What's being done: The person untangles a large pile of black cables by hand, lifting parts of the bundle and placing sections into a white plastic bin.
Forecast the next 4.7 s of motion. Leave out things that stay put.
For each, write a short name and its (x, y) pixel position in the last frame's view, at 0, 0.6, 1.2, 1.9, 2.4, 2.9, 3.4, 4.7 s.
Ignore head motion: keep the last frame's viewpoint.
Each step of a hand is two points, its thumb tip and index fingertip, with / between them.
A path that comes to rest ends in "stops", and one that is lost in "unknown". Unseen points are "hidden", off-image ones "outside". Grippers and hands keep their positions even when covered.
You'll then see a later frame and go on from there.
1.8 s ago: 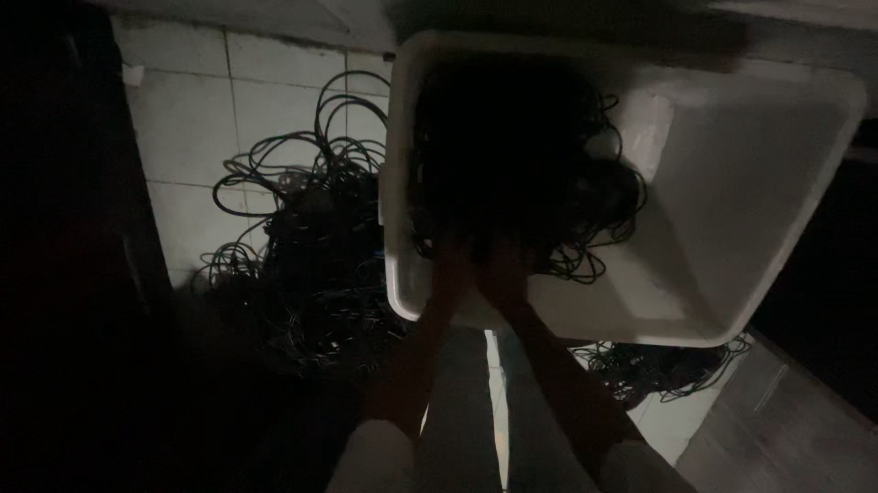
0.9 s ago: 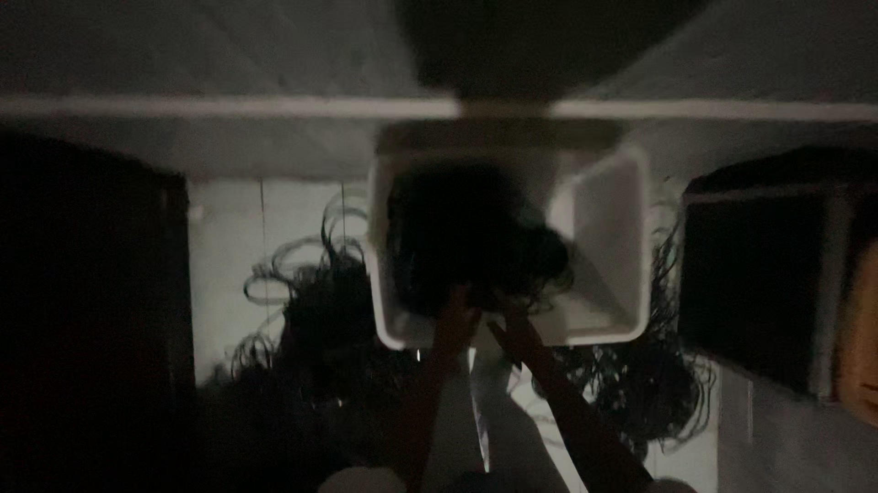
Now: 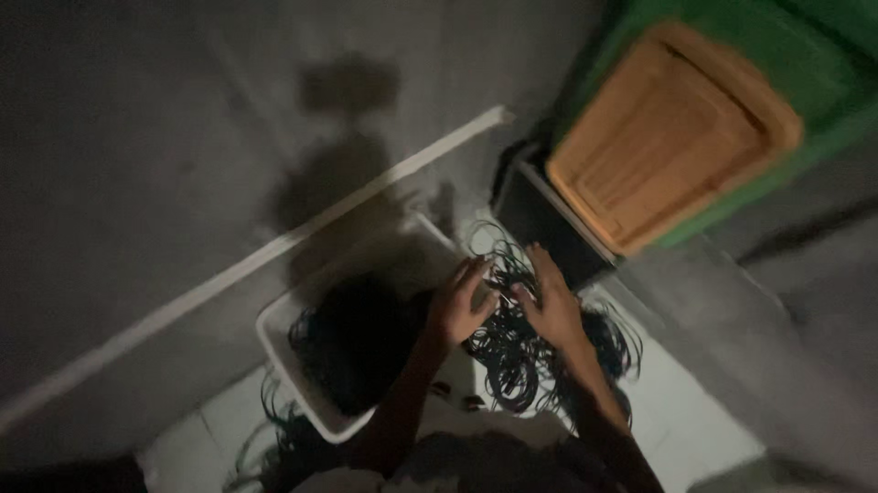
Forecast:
tangled black cable bundle: hidden hidden hidden hidden hidden (662, 388) (649, 404) (655, 395)
left hand: (497, 294)/(490, 260) (740, 421)/(753, 385) (862, 488)/outside (765, 408)/(771, 383) (692, 401)/(696, 381) (660, 397)/(659, 382) (645, 415)/(643, 403) (651, 410)/(642, 400)
right hand: (516, 286)/(532, 248) (810, 453)/(863, 429) outside (819, 426)/(843, 408) (708, 406)/(723, 396) (664, 404)/(677, 394) (643, 417)/(649, 407) (658, 408)/(651, 406)

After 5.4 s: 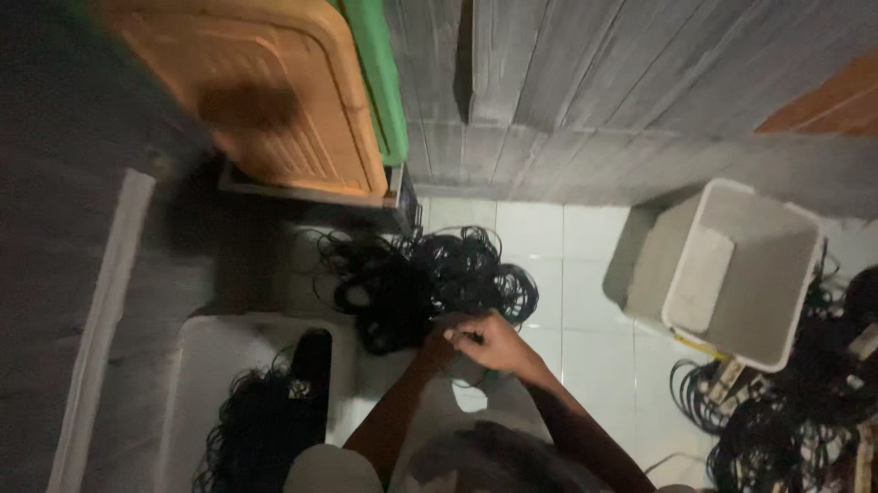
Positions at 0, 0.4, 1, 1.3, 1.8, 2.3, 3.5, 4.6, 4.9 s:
tangled black cable bundle: (464, 342) (421, 353) (379, 362) (392, 329) (358, 341) (344, 370) (350, 348) (338, 366) (340, 361)
left hand: (467, 324)/(471, 316) (437, 322)/(443, 318) (431, 326)/(429, 330) (384, 310)/(395, 325) (304, 299)/(319, 320) (253, 333)/(277, 345) (299, 346)/(314, 335) (338, 371)/(320, 349) (357, 370)/(346, 352)
right hand: (450, 337)/(456, 344) (399, 338)/(411, 349) (307, 365)/(315, 340) (425, 325)/(405, 305) (407, 367)/(385, 309) (375, 346)/(370, 341) (377, 289)/(364, 285) (357, 333)/(352, 328) (375, 362)/(331, 335)

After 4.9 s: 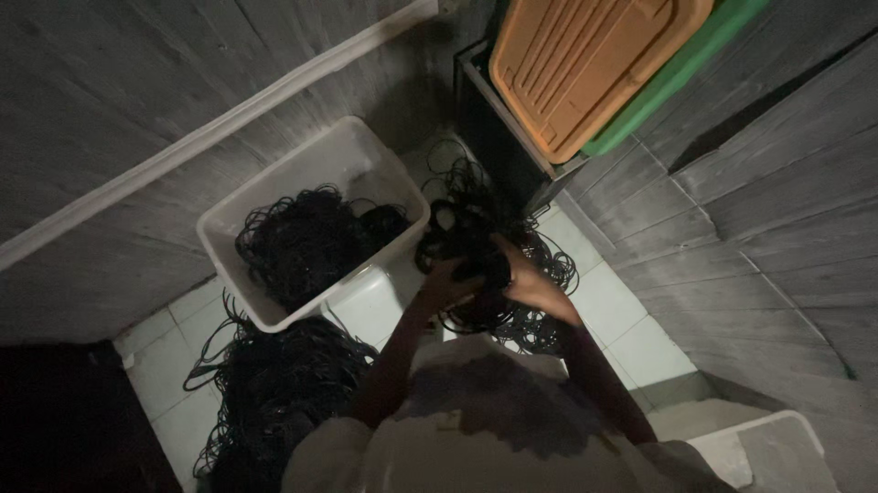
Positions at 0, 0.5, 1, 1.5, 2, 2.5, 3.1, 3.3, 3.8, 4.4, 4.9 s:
tangled black cable bundle: (477, 266) (482, 259) (485, 269) (484, 257) (487, 273) (487, 270) (485, 270) (485, 267) (482, 282) (487, 282) (495, 276)
left hand: (483, 281)/(477, 262) (473, 283)/(464, 249) (481, 292)/(469, 249) (484, 276)/(465, 241) (492, 292)/(474, 236) (488, 285)/(484, 257) (486, 292)/(476, 254) (485, 292)/(476, 248) (475, 294)/(467, 251) (464, 269)/(465, 257) (484, 288)/(489, 272)
right hand: (495, 285)/(483, 242) (490, 277)/(537, 221) (496, 286)/(513, 246) (496, 279)/(505, 246) (505, 297)/(503, 257) (502, 293)/(509, 251) (501, 283)/(500, 248) (502, 278)/(510, 245) (503, 270)/(501, 258) (522, 259)/(525, 268) (531, 254)/(524, 231)

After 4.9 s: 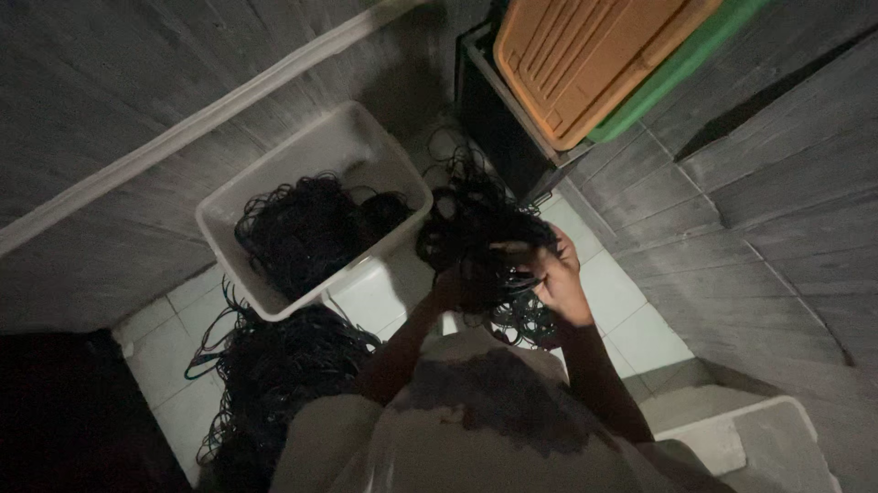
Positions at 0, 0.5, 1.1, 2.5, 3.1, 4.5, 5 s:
tangled black cable bundle: (499, 268) (504, 263) (511, 247) (493, 261) (492, 273) (504, 282) (503, 280)
left hand: (488, 281)/(493, 265) (489, 286)/(499, 270) (474, 263)/(476, 252) (499, 260)/(493, 254) (516, 272)/(509, 274) (481, 271)/(485, 264) (478, 274)/(482, 268)
right hand: (538, 248)/(532, 224) (536, 252)/(534, 234) (546, 233)/(557, 220) (518, 242)/(504, 254) (507, 250)/(508, 260) (551, 287)/(548, 291) (538, 282)/(541, 289)

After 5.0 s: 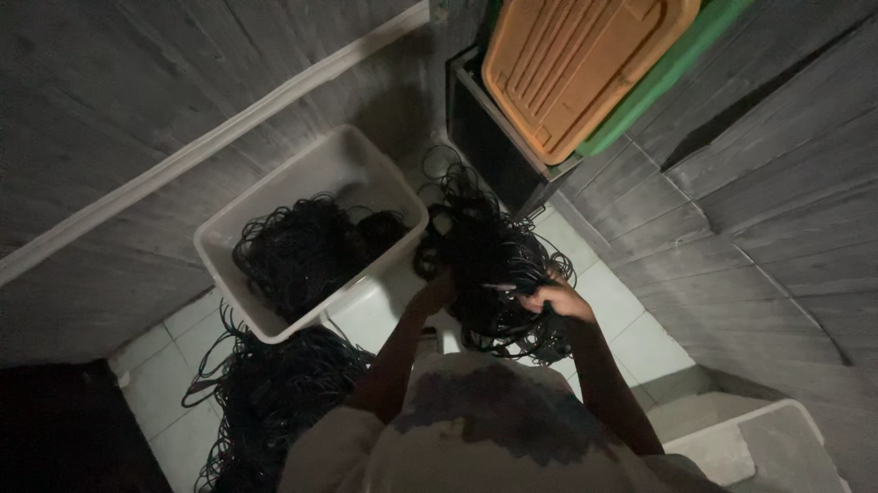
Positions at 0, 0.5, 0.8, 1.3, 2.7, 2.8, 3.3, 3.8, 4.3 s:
tangled black cable bundle: (497, 293) (474, 296) (468, 291) (462, 294) (483, 285) (482, 282) (506, 269) (498, 267) (493, 291)
left hand: (472, 288)/(475, 282) (477, 285)/(481, 278) (478, 286)/(482, 279) (479, 287)/(483, 280) (475, 306)/(479, 300) (476, 306)/(479, 301) (468, 297)/(470, 293) (475, 285)/(473, 281) (498, 259)/(488, 271)
right hand: (530, 294)/(534, 300) (507, 296)/(506, 276) (493, 301)/(498, 238) (491, 312)/(483, 263) (520, 272)/(518, 270) (521, 271)/(520, 268) (538, 259)/(535, 250) (524, 252)/(541, 240) (511, 282)/(507, 270)

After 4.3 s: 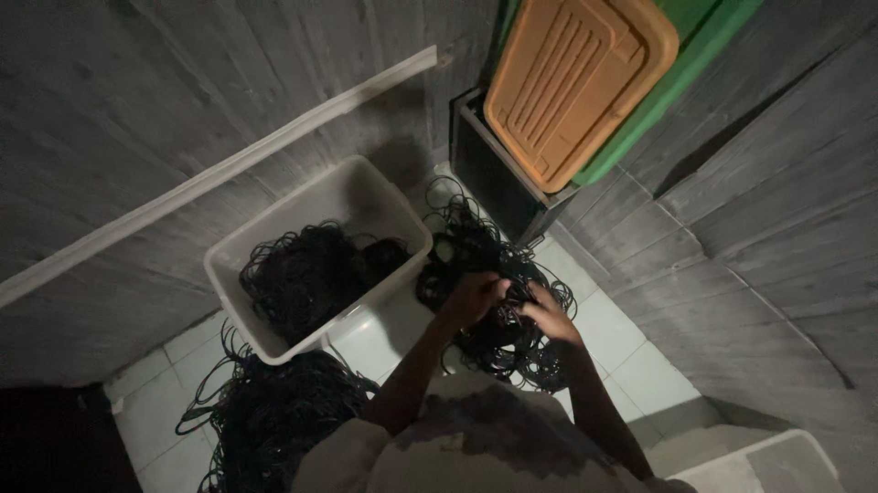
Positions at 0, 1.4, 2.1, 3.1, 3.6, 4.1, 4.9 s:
tangled black cable bundle: (499, 315) (483, 304) (446, 320) (437, 297) (387, 348) (333, 352) (306, 281)
left hand: (505, 283)/(495, 295) (489, 302)/(485, 307) (474, 299)/(472, 294) (414, 350)/(402, 310) (368, 368)/(372, 357) (335, 374)/(337, 372) (301, 295)/(287, 301)
right hand: (518, 307)/(514, 294) (526, 272)/(513, 275) (478, 298)/(482, 292) (467, 277)/(491, 257) (425, 347)/(430, 348) (338, 344)/(336, 319) (304, 271)/(313, 255)

